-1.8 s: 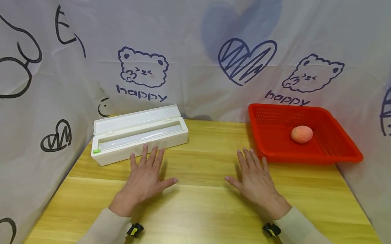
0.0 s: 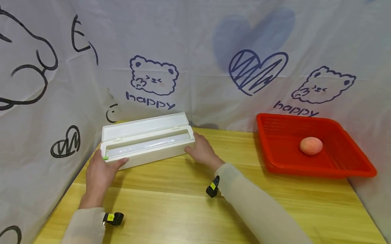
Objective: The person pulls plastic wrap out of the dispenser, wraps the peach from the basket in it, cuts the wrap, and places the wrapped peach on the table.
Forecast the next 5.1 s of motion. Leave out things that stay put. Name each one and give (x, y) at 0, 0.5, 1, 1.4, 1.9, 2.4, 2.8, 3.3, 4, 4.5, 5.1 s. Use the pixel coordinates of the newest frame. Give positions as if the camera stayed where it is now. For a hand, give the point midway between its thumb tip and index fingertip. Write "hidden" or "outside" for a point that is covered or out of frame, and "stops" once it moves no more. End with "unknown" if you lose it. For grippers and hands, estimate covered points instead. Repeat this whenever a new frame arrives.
white plastic wrap dispenser: (148, 144) (160, 147) (188, 148) (207, 144) (213, 137) stops
left hand: (118, 153) (128, 152) (154, 148) (170, 143) (177, 137) (178, 134) (178, 135) (179, 135) (174, 129) (180, 130) (180, 133)
right hand: (188, 139) (201, 147) (227, 155) (245, 152) (248, 146) (248, 143) (249, 145) (248, 145) (245, 149) (243, 147) (236, 146)

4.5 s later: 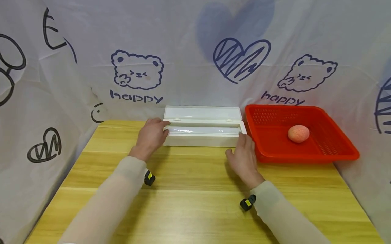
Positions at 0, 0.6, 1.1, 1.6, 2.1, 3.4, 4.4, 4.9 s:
clear plastic wrap sheet: hidden hidden hidden hidden (200, 125) (203, 119) stops
left hand: (169, 127) (169, 130) (167, 125) (167, 121) (167, 121) (166, 115) (164, 105) (163, 105)
right hand: (233, 140) (226, 139) (226, 139) (225, 128) (230, 127) (239, 116) (243, 111) (241, 112)

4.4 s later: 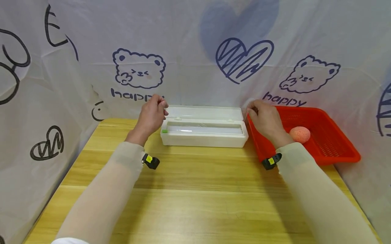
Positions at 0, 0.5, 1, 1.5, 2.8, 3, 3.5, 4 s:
clear plastic wrap sheet: (206, 117) (206, 116) (206, 116) (208, 114) (216, 103) (218, 102) (224, 107) (227, 126)
left hand: (165, 104) (165, 104) (169, 111) (166, 103) (165, 87) (165, 87) (164, 95) (165, 131)
right hand: (245, 111) (243, 113) (244, 111) (252, 101) (287, 81) (292, 81) (312, 85) (336, 114)

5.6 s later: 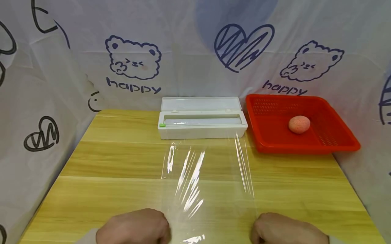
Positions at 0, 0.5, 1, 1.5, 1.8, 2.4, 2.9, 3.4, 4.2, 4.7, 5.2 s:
left hand: (153, 238) (157, 238) (159, 223) (157, 127) (164, 124) (163, 122) (168, 142) (176, 186) (176, 180) (174, 176) (174, 177)

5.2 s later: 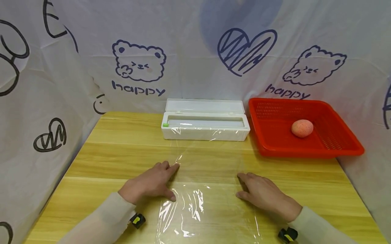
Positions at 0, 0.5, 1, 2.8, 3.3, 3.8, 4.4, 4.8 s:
pink peach: (302, 128) (302, 128) (302, 128) (303, 132) (297, 129) (290, 127) (266, 117) (218, 180)
right hand: (234, 182) (235, 180) (253, 150) (302, 122) unknown

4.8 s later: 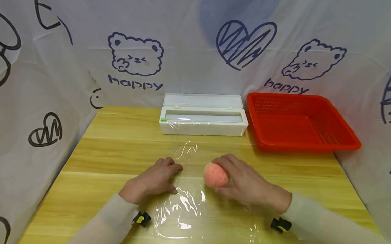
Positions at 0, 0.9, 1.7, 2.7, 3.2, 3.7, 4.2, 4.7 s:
clear plastic wrap sheet: (204, 180) (204, 180) (206, 179) (206, 177) (205, 173) (204, 170) stops
pink peach: (216, 175) (206, 206) (205, 206) (205, 203) (206, 202) (205, 198) (205, 196) (205, 192)
left hand: (179, 177) (178, 193) (183, 224) (184, 204) (203, 200) (202, 192) (203, 187) (202, 182)
right hand: (213, 172) (201, 203) (202, 201) (203, 199) (202, 197) (207, 184) (206, 186) (208, 179)

